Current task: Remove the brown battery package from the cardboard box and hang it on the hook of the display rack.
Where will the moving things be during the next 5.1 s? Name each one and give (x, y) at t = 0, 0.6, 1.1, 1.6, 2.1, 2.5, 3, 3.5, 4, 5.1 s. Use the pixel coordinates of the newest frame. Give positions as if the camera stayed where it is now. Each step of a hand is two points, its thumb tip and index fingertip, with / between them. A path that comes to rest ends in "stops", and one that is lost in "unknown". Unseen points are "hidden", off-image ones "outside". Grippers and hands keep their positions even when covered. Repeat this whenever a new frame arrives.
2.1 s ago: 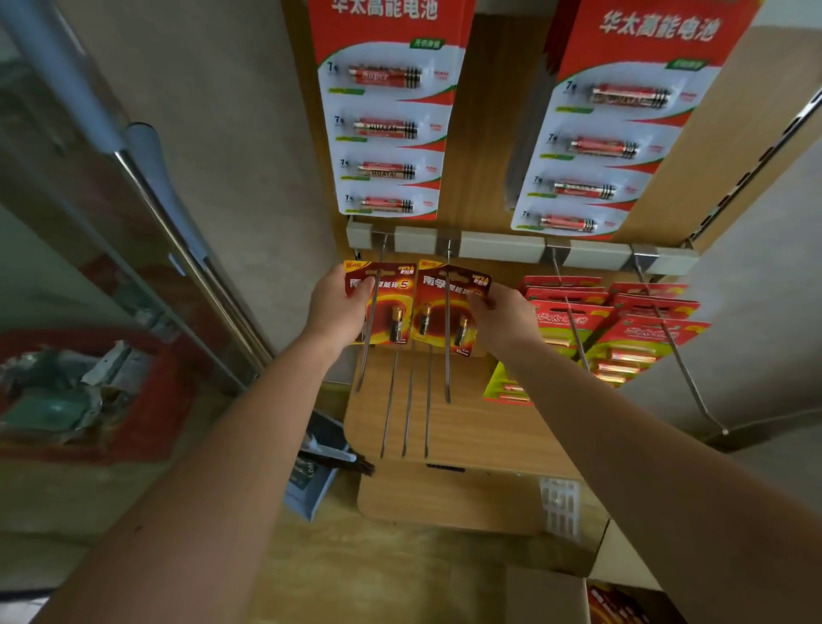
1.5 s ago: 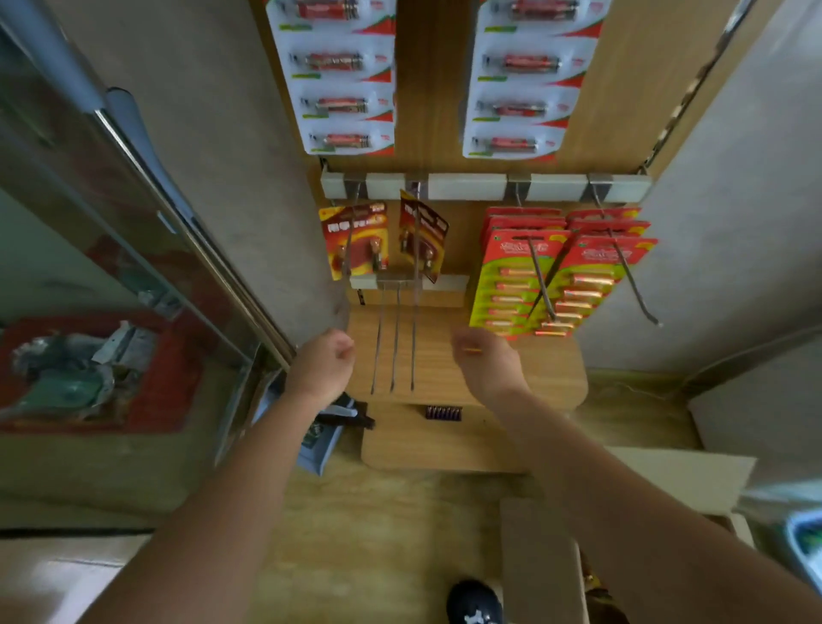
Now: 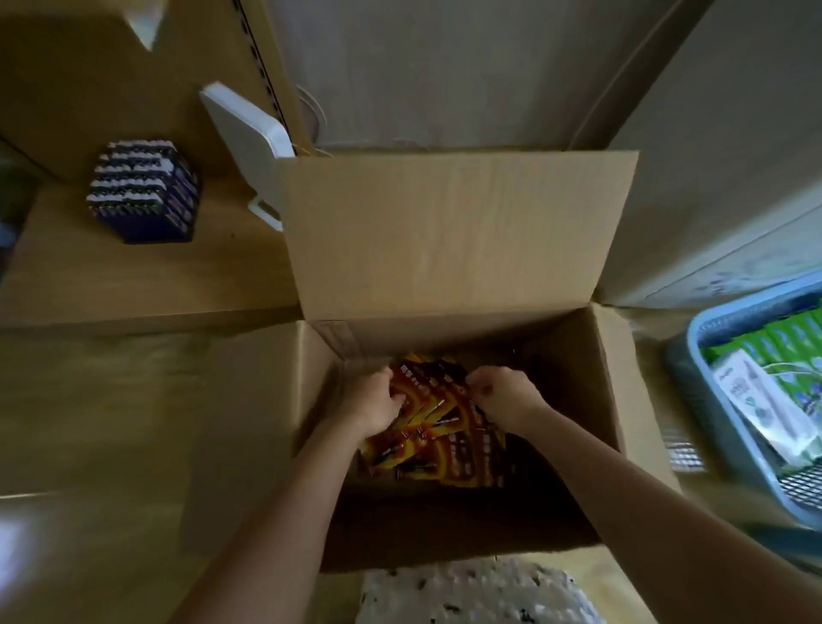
brown battery package: hidden (399, 406) (402, 410) (34, 247) hidden hidden hidden hidden hidden hidden
brown battery package: (430, 383) (430, 380) (446, 391) (448, 254) hidden hidden hidden hidden hidden hidden
left hand: (405, 388)/(395, 368) (419, 404)/(391, 367) (402, 405)/(398, 393) (9, 232)/(69, 233) unknown
right hand: (472, 382)/(462, 377) (433, 388)/(443, 369) (461, 373)/(458, 369) (544, 131)/(515, 173) unknown

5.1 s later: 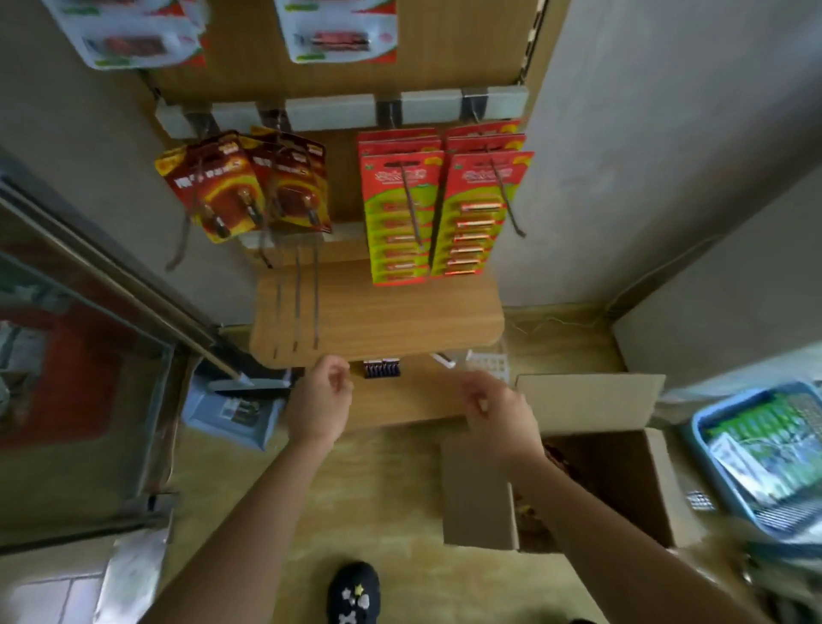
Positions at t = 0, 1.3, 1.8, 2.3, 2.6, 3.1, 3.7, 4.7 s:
brown battery package: hidden hidden (557, 478) (561, 471) (550, 465) (569, 470) (352, 422) (180, 322)
brown battery package: hidden (549, 464) (584, 463) (596, 463) (599, 463) (643, 466) (472, 413) (294, 305)
left hand: (344, 371)/(348, 366) (533, 454)/(529, 449) (545, 473)/(535, 449) (562, 485)/(544, 449) (554, 466)/(551, 463) (571, 463)/(556, 450) (354, 421)/(342, 401) (179, 327)/(172, 306)
right hand: (468, 392)/(454, 383) (559, 464)/(566, 460) (594, 458)/(592, 452) (608, 464)/(605, 445) (614, 457)/(613, 446) (664, 453)/(659, 451) (495, 386)/(483, 386) (298, 263)/(300, 266)

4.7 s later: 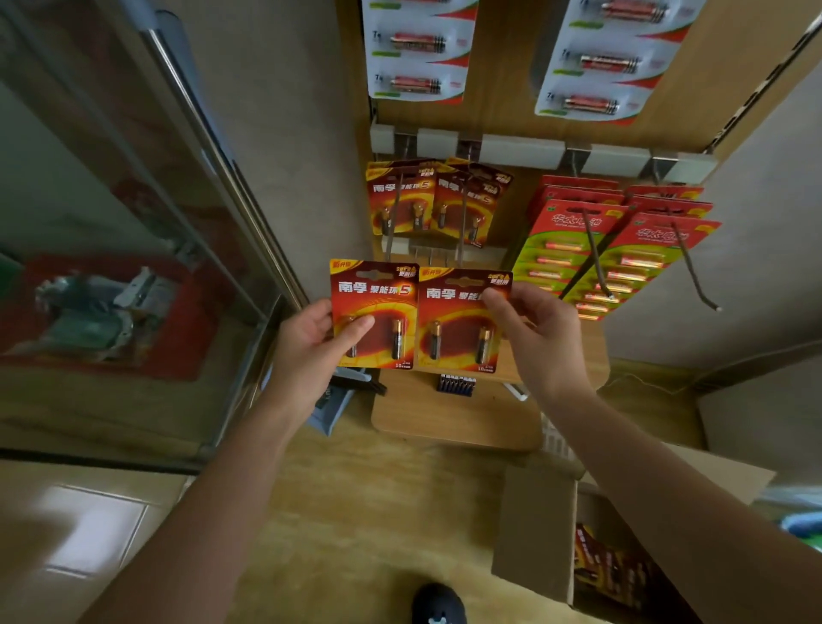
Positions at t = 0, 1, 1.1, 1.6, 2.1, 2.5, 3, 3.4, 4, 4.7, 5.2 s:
brown battery package: (374, 315) (394, 233) (396, 223) (401, 204) stops
brown battery package: (462, 320) (463, 239) (462, 228) (467, 210) stops
brown battery package: hidden hidden hidden hidden hidden (675, 578) (599, 555) (577, 548) (611, 546) (620, 467) (381, 335)
brown battery package: hidden hidden hidden hidden hidden (675, 590) (675, 590) (628, 574) (688, 563) outside (486, 358)
left hand: (371, 320)/(366, 299) (393, 222)/(398, 221) (392, 211)/(395, 209) (403, 311)/(395, 295) (564, 482)/(563, 479) (676, 602)/(672, 595) (600, 554)/(587, 525) (579, 556)/(567, 521) (609, 537)/(602, 538) (601, 461)/(606, 460) (352, 325)/(363, 330)
right hand: (491, 287)/(484, 288) (485, 213)/(479, 230) (486, 203)/(480, 221) (493, 329)/(491, 312) (692, 523)/(673, 510) outside/(764, 616) (644, 560)/(639, 557) (608, 579)/(609, 559) (666, 548)/(663, 543) (778, 476)/(750, 452) (507, 321)/(503, 325)

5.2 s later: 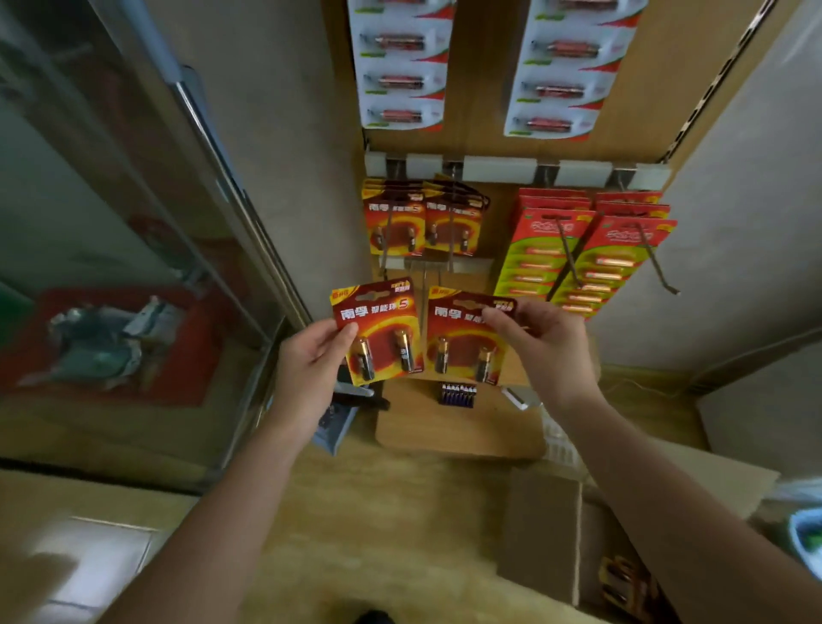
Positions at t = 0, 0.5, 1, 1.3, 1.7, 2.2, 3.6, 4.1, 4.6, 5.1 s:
brown battery package: (379, 331) (385, 317) (378, 310) (383, 298) (393, 244) (393, 223) stops
brown battery package: (469, 336) (445, 309) (450, 312) (451, 292) (453, 239) (455, 225) stops
brown battery package: hidden hidden hidden hidden hidden hidden hidden (630, 576) (593, 553) (586, 527)
left hand: (353, 322)/(363, 327) (358, 301)/(368, 304) (351, 297)/(361, 298) (360, 281)/(369, 282) (372, 227)/(375, 235) (370, 267)/(366, 248) (664, 571)/(663, 564) (632, 586)/(629, 556) (589, 562)/(585, 543) (588, 541)/(576, 519)
right hand: (489, 310)/(486, 315) (469, 280)/(466, 283) (476, 281)/(473, 283) (468, 259)/(465, 263) (470, 213)/(464, 229) (475, 272)/(490, 235) (752, 594)/(726, 580) (655, 581)/(650, 570) (647, 590)/(647, 573) (644, 594)/(645, 575)

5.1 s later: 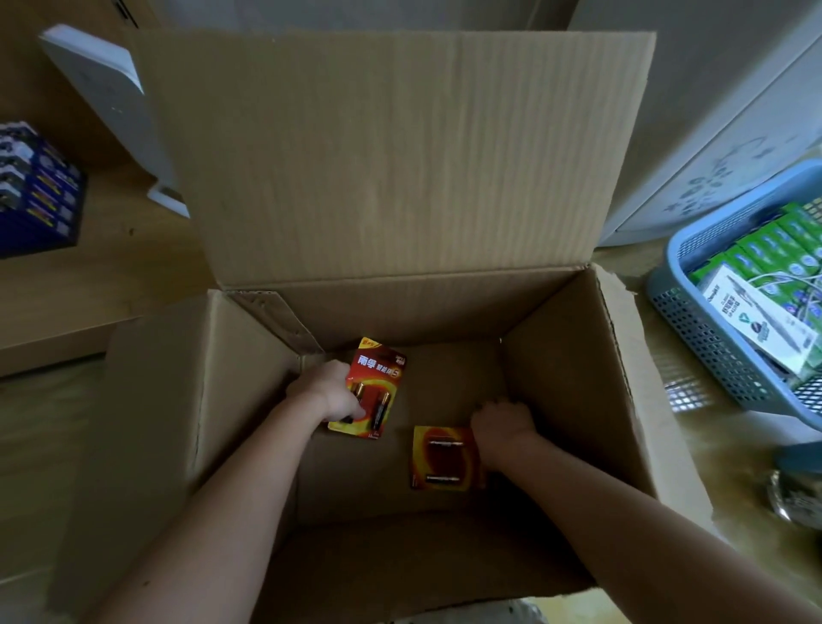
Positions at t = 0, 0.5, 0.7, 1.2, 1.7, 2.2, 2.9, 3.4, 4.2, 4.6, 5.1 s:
brown battery package: (367, 389) (362, 382) (328, 365) hidden hidden hidden hidden hidden hidden hidden hidden
brown battery package: (448, 458) (465, 376) (475, 317) hidden hidden hidden hidden hidden hidden hidden hidden
left hand: (369, 411)/(354, 382) (352, 394)/(335, 366) (325, 389)/(305, 362) unknown
right hand: (479, 456)/(482, 424) (467, 377)/(465, 361) (496, 345)/(497, 305) unknown

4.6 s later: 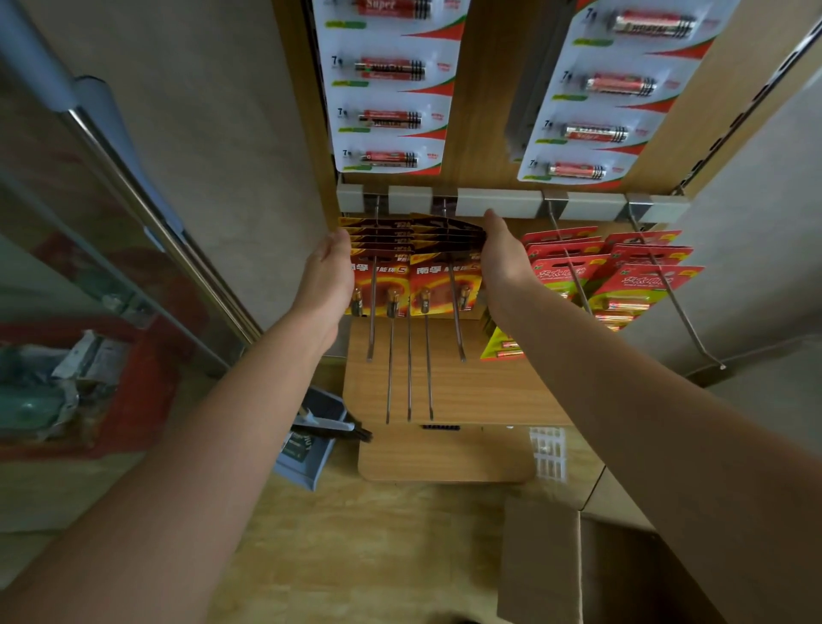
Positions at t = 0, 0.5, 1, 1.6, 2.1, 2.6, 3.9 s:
left hand: (342, 226)/(346, 228) (347, 218)/(344, 200) (586, 233)/(567, 210) (529, 226)/(514, 242) (526, 223)/(507, 237) (550, 217)/(540, 208) (554, 24)/(568, 11)
right hand: (489, 212)/(482, 221) (498, 242)/(505, 221) (746, 252)/(716, 226) (718, 222)/(674, 237) (705, 218)/(655, 238) (725, 213)/(701, 189) (754, 91)/(734, 64)

